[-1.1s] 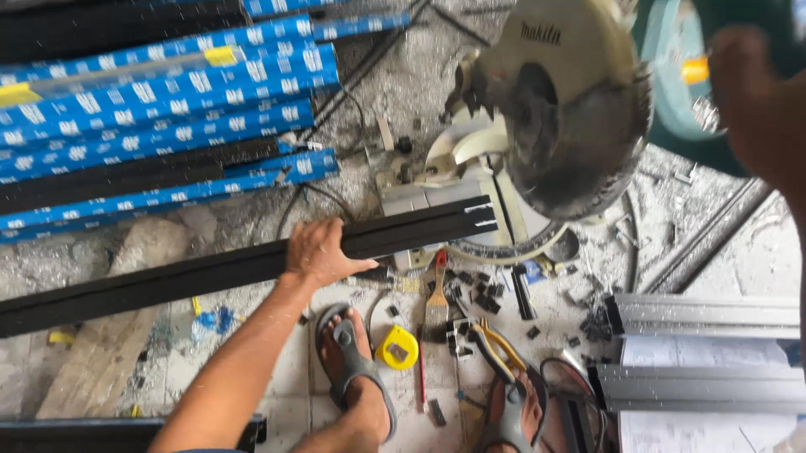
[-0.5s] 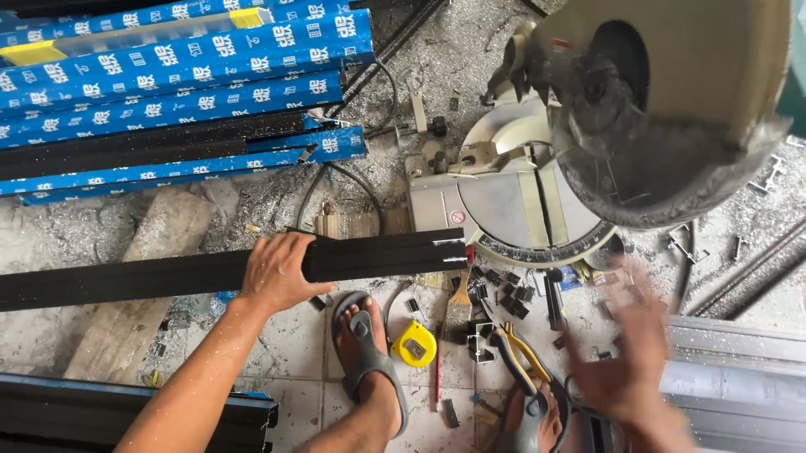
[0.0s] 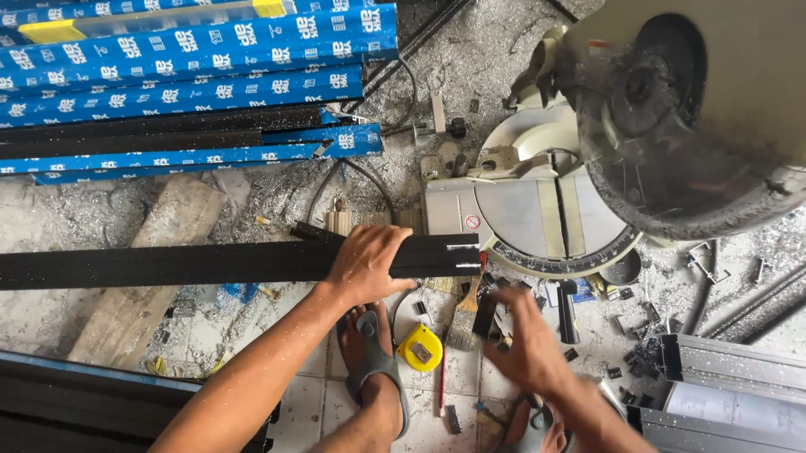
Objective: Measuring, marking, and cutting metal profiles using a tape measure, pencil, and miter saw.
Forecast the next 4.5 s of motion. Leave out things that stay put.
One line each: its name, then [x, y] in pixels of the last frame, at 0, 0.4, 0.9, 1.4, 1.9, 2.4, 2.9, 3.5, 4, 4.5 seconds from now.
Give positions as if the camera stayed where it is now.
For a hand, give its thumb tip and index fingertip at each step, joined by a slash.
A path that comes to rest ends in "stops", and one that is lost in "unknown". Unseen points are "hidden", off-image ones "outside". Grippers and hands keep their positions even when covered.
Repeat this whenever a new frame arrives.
long black metal profile: [237, 263] [237, 262] [238, 262] [252, 241] [261, 240] [273, 236] [277, 236] [272, 238] [270, 239] [260, 241]
thin metal profile offcut: hidden [463, 253] [462, 255] [458, 229] stops
left hand: [413, 285]/[409, 232] [452, 287]/[445, 221] [464, 281]/[460, 213] [465, 252]/[456, 190] [464, 248]/[458, 190] [460, 247]/[461, 190] [470, 256]/[463, 190] [469, 249]/[461, 189] stops
right hand: [487, 345]/[488, 291] [481, 274]/[456, 214] [475, 282]/[456, 219] [498, 318]/[533, 256] [534, 396]/[542, 343] unknown

